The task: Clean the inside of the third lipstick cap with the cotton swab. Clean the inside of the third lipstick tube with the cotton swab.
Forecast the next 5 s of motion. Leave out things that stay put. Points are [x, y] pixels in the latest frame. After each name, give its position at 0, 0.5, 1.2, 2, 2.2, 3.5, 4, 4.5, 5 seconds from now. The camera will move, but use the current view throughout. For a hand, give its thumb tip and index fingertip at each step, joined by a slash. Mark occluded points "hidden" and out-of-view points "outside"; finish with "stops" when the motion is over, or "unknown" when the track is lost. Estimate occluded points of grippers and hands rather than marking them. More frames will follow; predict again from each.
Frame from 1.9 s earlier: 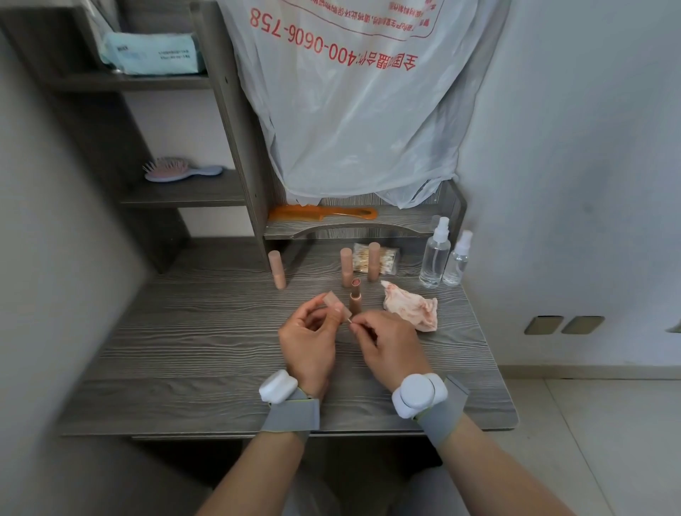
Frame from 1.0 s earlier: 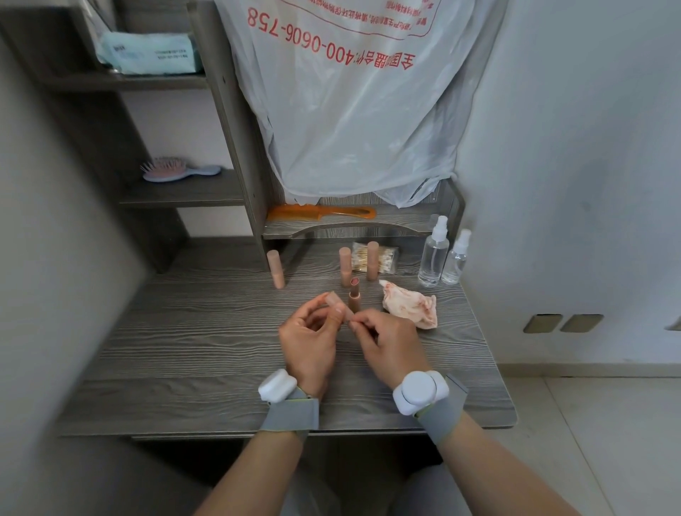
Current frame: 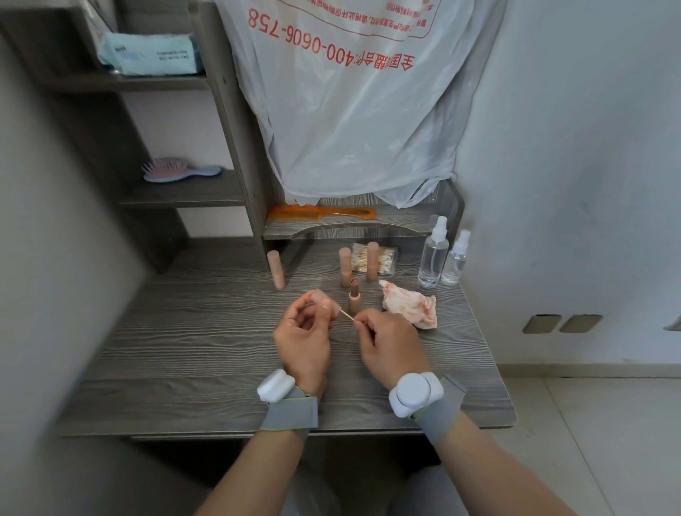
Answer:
cotton swab: [347, 315] [339, 322] [351, 303] [377, 283] [380, 283] [366, 300] [366, 299] [364, 302] [363, 304]
left hand: [325, 303]/[318, 294] [317, 303]/[311, 293] [315, 300]/[305, 288] [335, 304]/[316, 280] [365, 307]/[345, 276] [363, 298]/[361, 293] [362, 302]/[361, 291] [359, 302]/[352, 290] [356, 303]/[350, 288]
right hand: [358, 324]/[354, 327] [352, 331]/[349, 334] [367, 317]/[363, 324] [391, 297]/[383, 298] [392, 297]/[384, 297] [381, 308]/[372, 305] stops

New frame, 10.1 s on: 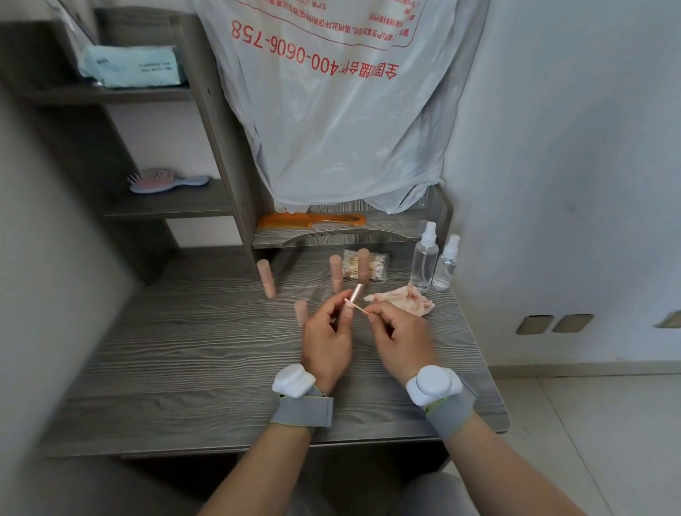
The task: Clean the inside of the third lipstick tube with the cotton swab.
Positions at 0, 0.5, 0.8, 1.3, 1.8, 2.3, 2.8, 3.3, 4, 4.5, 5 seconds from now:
cotton swab: [356, 306] [354, 308] [361, 306] [367, 296] [368, 300] [362, 302] stops

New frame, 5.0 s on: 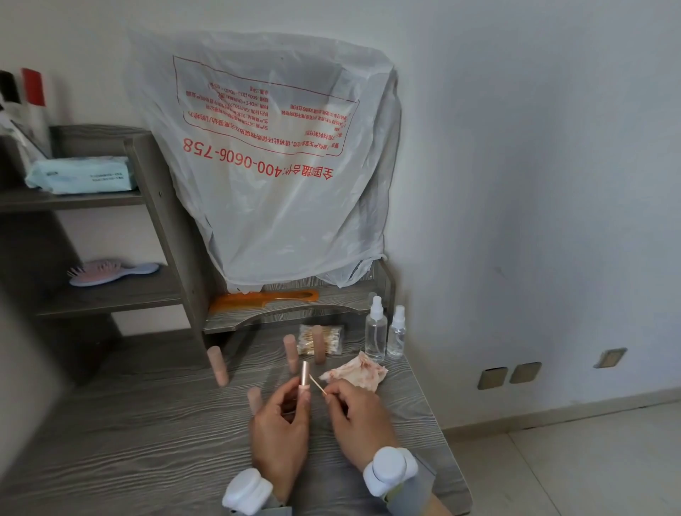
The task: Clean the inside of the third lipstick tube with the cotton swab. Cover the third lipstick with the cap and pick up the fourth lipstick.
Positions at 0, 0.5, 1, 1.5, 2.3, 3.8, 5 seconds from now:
pink lipstick cap: [254, 400] [254, 400] [254, 400] [254, 400] hidden [269, 387] [294, 386]
pink lipstick tube: [304, 381] [307, 384] [308, 381] [309, 387] [316, 393] [308, 399] [314, 402]
cotton swab: [318, 385] [320, 385] [321, 396] [315, 402] [305, 411] stops
left hand: [308, 393]/[303, 376] [315, 401]/[306, 380] [317, 397]/[307, 377] [320, 403]/[307, 380] [291, 401]/[277, 383] [263, 383]/[256, 373] [306, 395]/[292, 382]
right hand: [326, 393]/[321, 393] [327, 393]/[323, 395] [328, 398]/[326, 401] [313, 414]/[309, 387] [311, 412]/[317, 402] [309, 415]/[308, 398] [310, 409]/[308, 397]

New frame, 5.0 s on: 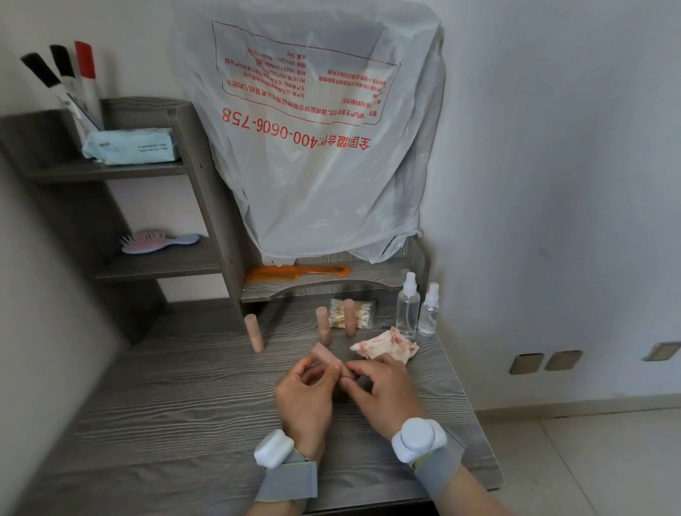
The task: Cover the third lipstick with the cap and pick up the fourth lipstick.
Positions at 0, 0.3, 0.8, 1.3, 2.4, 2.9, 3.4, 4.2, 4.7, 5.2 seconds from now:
pink lipstick cap: [326, 355] [303, 337] [300, 317] stops
pink lipstick tube: [345, 371] [319, 356] [303, 335] stops
pink lipstick tube: [257, 344] [257, 344] [257, 344] [257, 344] [254, 341] [273, 343] [296, 359] [305, 369] [301, 366] [293, 372]
pink lipstick cap: [252, 326] [252, 326] [252, 326] [252, 326] [252, 324] [281, 327] [310, 346] [319, 354] [314, 351] [312, 352]
left hand: [337, 365]/[324, 351] [317, 344]/[310, 335] [309, 324]/[303, 315] [307, 328]/[300, 317] [264, 337]/[245, 325] [280, 345]/[273, 329] [299, 364]/[302, 345] [303, 374]/[317, 345] [303, 367]/[311, 349] [309, 357]/[308, 368]
right hand: [341, 378]/[339, 367] [336, 381]/[340, 360] [338, 380]/[341, 363] [338, 381]/[341, 365] [336, 382]/[340, 367] [338, 379]/[342, 364] [340, 372]/[343, 353] [322, 358]/[319, 356] [318, 353]/[313, 350] [315, 351]/[312, 349]

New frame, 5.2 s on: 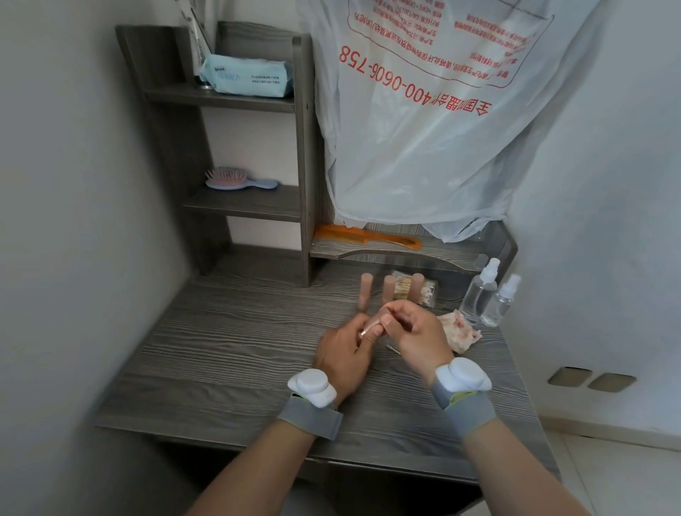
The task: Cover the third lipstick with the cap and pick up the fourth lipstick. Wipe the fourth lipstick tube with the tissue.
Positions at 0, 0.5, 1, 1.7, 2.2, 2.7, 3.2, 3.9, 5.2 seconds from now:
pink lipstick tube: [363, 333] [351, 312] [346, 308] [341, 307] [402, 317] [422, 325] [423, 327] [435, 336] [439, 340]
stained crumpled tissue: [460, 331] [460, 331] [460, 331] [435, 336] [437, 338] [450, 347] [449, 358] [457, 353] [460, 355]
left hand: [378, 322]/[373, 333] [351, 321]/[352, 298] [346, 318]/[348, 307] [337, 315]/[344, 307] [403, 329]/[401, 315] [419, 333]/[420, 321] [420, 336]/[422, 321] [433, 350]/[435, 331] [436, 349]/[443, 329]
right hand: [382, 318]/[379, 315] [383, 313]/[388, 315] [380, 322]/[387, 309] [431, 347]/[430, 335] [436, 338]/[434, 335] [445, 335]/[443, 329] [432, 342]/[432, 335] [440, 335]/[443, 333] [450, 331]/[448, 331]

